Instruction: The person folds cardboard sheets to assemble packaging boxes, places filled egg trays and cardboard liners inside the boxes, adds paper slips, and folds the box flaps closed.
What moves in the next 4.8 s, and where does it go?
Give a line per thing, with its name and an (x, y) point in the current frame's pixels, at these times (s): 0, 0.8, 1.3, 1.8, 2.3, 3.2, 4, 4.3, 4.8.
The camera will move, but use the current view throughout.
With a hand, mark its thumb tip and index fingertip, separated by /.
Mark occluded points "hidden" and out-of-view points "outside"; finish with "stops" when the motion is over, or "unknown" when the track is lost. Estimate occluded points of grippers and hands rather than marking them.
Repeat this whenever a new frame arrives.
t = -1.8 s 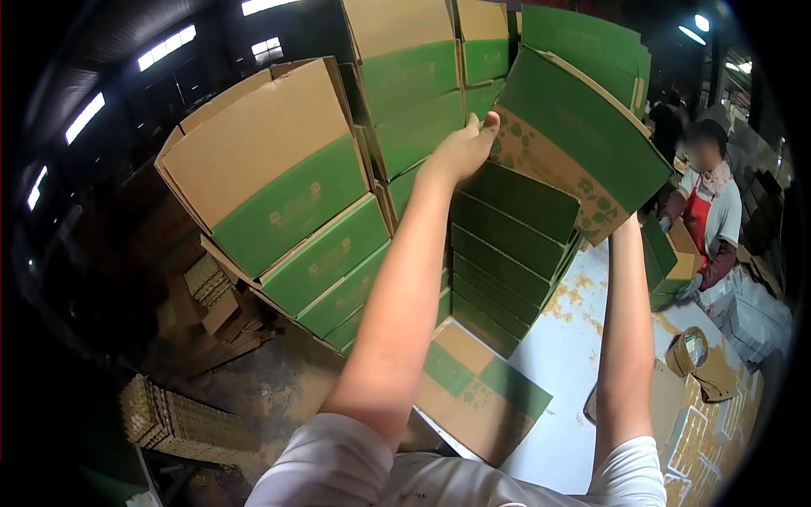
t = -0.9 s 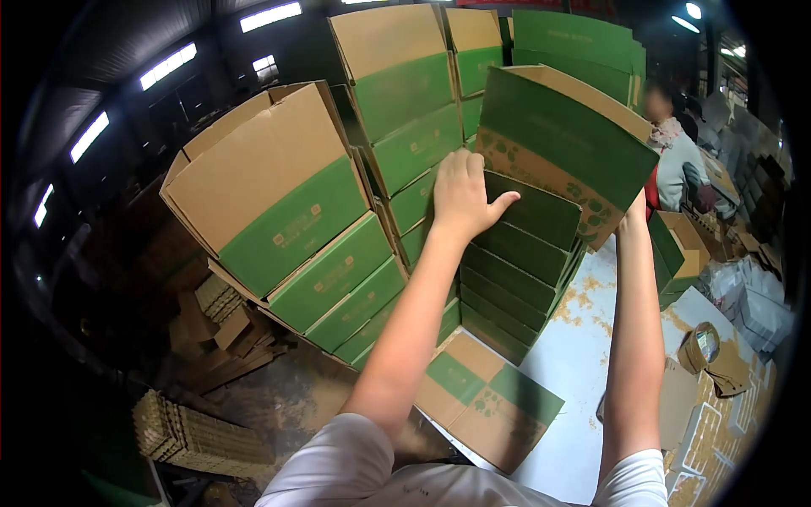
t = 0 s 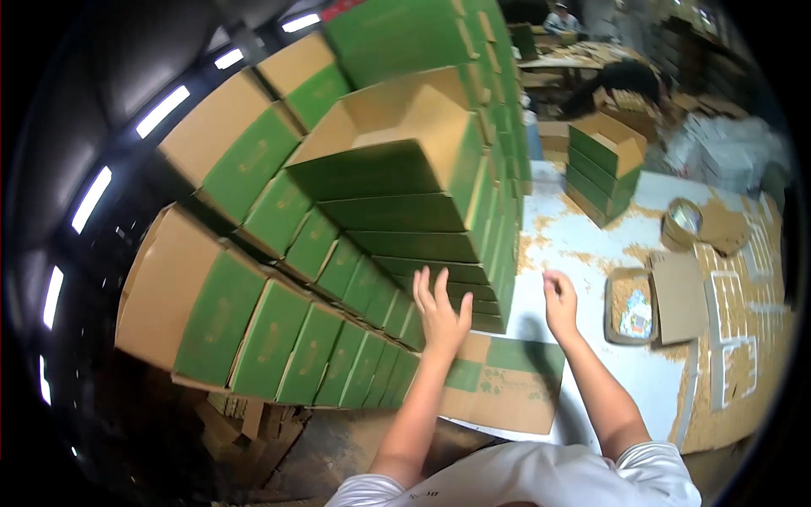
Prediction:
green and brown cardboard box: (501, 383) (501, 383) (501, 383) (492, 381) (486, 379) (521, 372) (631, 420) (636, 419) (636, 393)
left hand: (470, 299)/(444, 275) (644, 366)/(643, 355) (657, 344)/(655, 346) (550, 425)/(527, 400) (450, 389)/(424, 380) (463, 385)/(447, 394) (604, 451)/(593, 421) (617, 434)/(591, 419) (631, 382)/(616, 382)
right hand: (550, 288)/(548, 280) (728, 415)/(736, 412) (722, 410)/(725, 403) (682, 421)/(681, 419) (544, 415)/(545, 424) (594, 402)/(605, 391) (691, 438)/(696, 423) (708, 415)/(708, 412) (699, 374)/(697, 384)

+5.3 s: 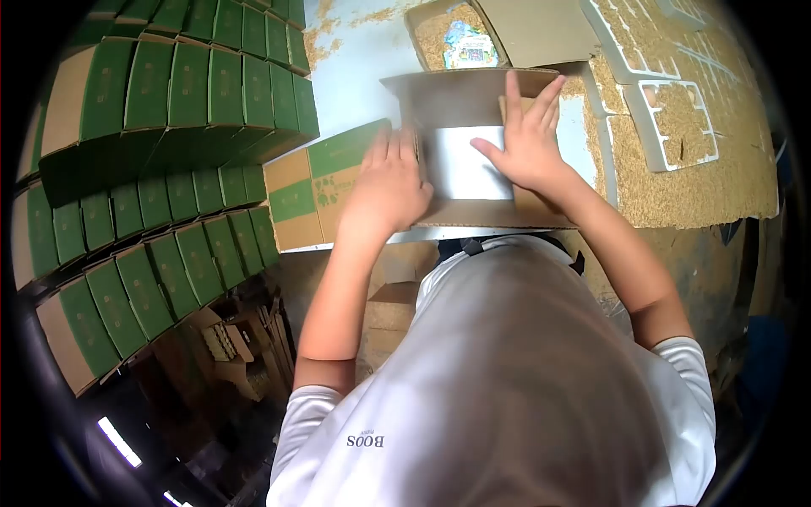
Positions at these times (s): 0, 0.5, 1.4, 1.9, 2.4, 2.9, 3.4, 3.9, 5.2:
green and brown cardboard box: (471, 150) (491, 136) (499, 145) (531, 152) (501, 157) (512, 127) (494, 130) (503, 132) hidden
white foam egg tray filled with husks: (673, 124) (673, 124) (673, 124) (673, 124) (673, 124) (677, 125) (686, 142) (695, 164) hidden
left hand: (424, 178)/(406, 128) (472, 195)/(459, 135) (462, 135)/(403, 102) (468, 216)/(448, 205) (442, 213)/(442, 204) (430, 169)/(431, 135) (414, 164)/(411, 137) (423, 168)/(419, 139) unknown
right hand: (487, 127)/(521, 73) (519, 72)/(518, 49) (586, 117)/(570, 96) (623, 148)/(597, 112) (573, 213)/(562, 187) (686, 172)/(696, 178) (706, 193)/(703, 177) (699, 211)/(682, 210) unknown

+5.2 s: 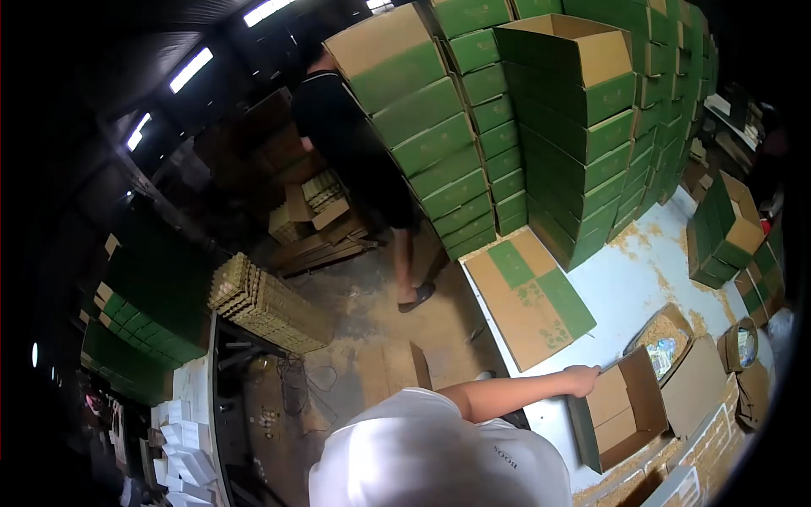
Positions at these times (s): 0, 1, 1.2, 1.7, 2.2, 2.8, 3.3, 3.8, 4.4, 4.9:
green and brown cardboard box: hidden (596, 438) (597, 436) (627, 411) (623, 400) (608, 418) stops
white foam egg tray filled with husks: hidden (641, 414) (639, 411) (626, 410) (628, 406) (608, 424) stops

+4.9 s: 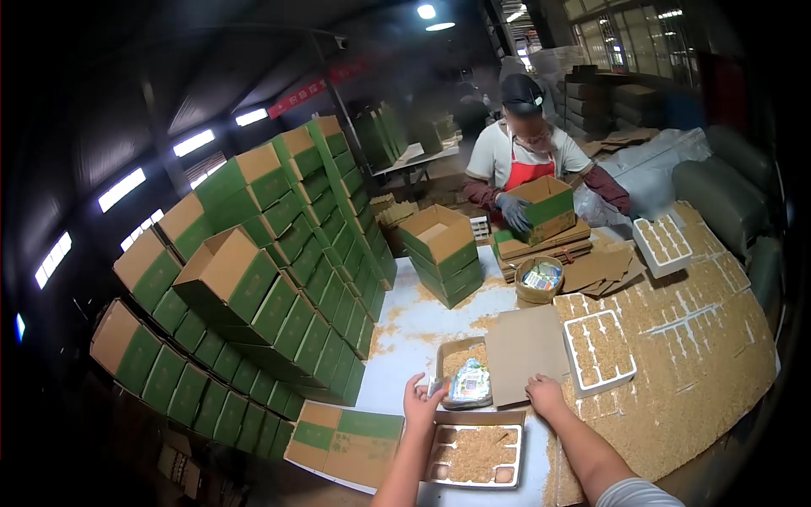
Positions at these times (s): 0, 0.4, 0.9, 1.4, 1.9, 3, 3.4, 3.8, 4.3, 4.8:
green and brown cardboard box: (475, 450) (475, 450) (475, 450) (475, 450) (473, 447) (482, 472) (425, 446) (248, 286) (185, 222) (195, 250)
small colorful paper slip: (438, 387) (446, 470) (460, 452) hidden hidden hidden hidden hidden hidden hidden
plain brown cardboard liner: (527, 354) (523, 348) (531, 340) (465, 455) (448, 454) (467, 470) (467, 470) hidden hidden hidden
left hand: (443, 391)/(428, 379) (451, 474)/(442, 462) (455, 454)/(449, 445) (405, 455)/(402, 448) (421, 446)/(430, 445) (447, 465)/(439, 447) (378, 437)/(371, 419) (179, 258)/(203, 257) (195, 268)/(193, 267) (180, 279)/(183, 276)
right hand: (529, 404)/(525, 384) (534, 380)/(527, 372) (575, 369)/(573, 363) (503, 469)/(516, 441) (482, 456)/(489, 443) (515, 466)/(523, 454) (455, 459)/(456, 443) (310, 305)/(299, 301) (214, 228)/(204, 237) (220, 247)/(217, 259)

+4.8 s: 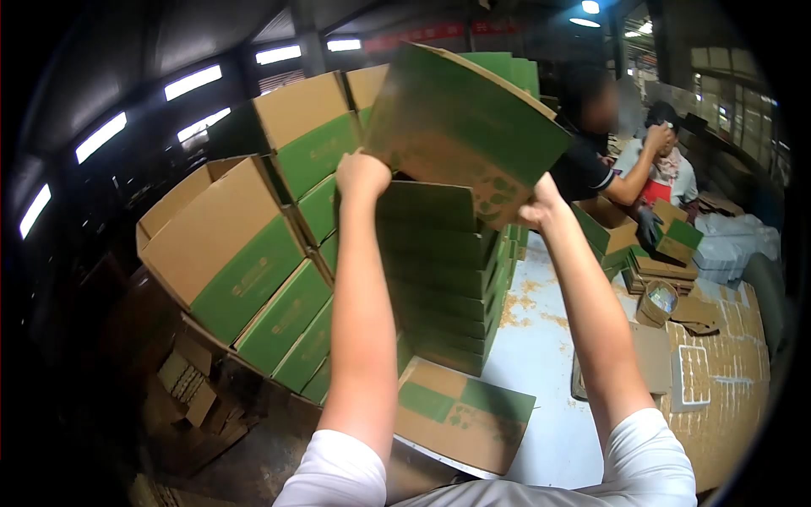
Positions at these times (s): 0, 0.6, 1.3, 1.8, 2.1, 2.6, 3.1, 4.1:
green and brown cardboard box: (463, 133) (431, 132) (440, 137) (456, 148) stops
left hand: (375, 163)/(370, 162) (403, 168)/(379, 186) (419, 175)/(401, 166) (464, 253)/(436, 224) (483, 428)/(474, 411) (585, 413)/(582, 387) (523, 442)/(506, 420) (506, 445)/(505, 422)
right hand: (514, 148)/(485, 160) (480, 134)/(488, 164) (478, 141)/(507, 144) (506, 253)/(514, 240) (624, 502)/(620, 498) outside outside (616, 479)/(614, 481)

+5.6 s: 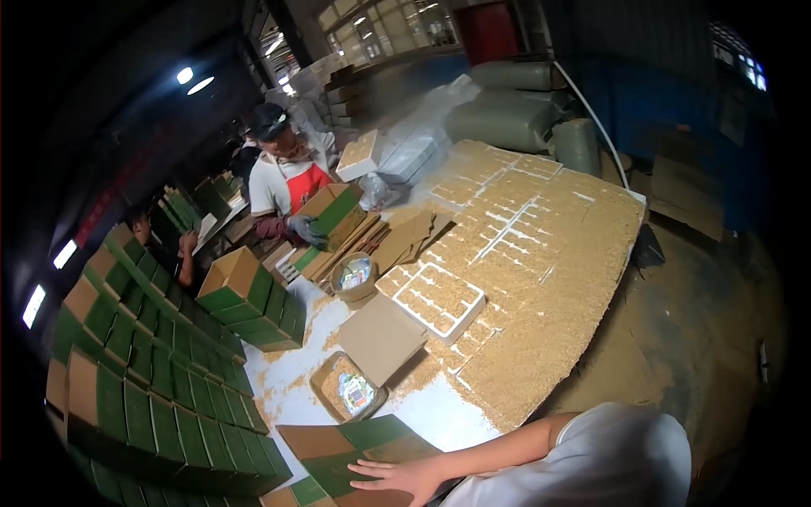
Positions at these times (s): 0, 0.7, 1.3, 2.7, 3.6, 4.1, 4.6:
green and brown cardboard box: (361, 459) (359, 430) (348, 429) (360, 459) (354, 468) (379, 469) (369, 467)
left hand: (408, 483)/(386, 457) (418, 485)/(386, 458) (398, 487)/(361, 458) (301, 489)/(299, 487) (317, 467)/(308, 459) (374, 479)/(350, 472) (372, 500)/outside
right hand: outside/(354, 485) (417, 482)/(373, 453) (401, 485)/(369, 457) (357, 426)/(338, 422) (342, 480)/(356, 460) (338, 430)/(338, 422) (356, 419)/(366, 429)

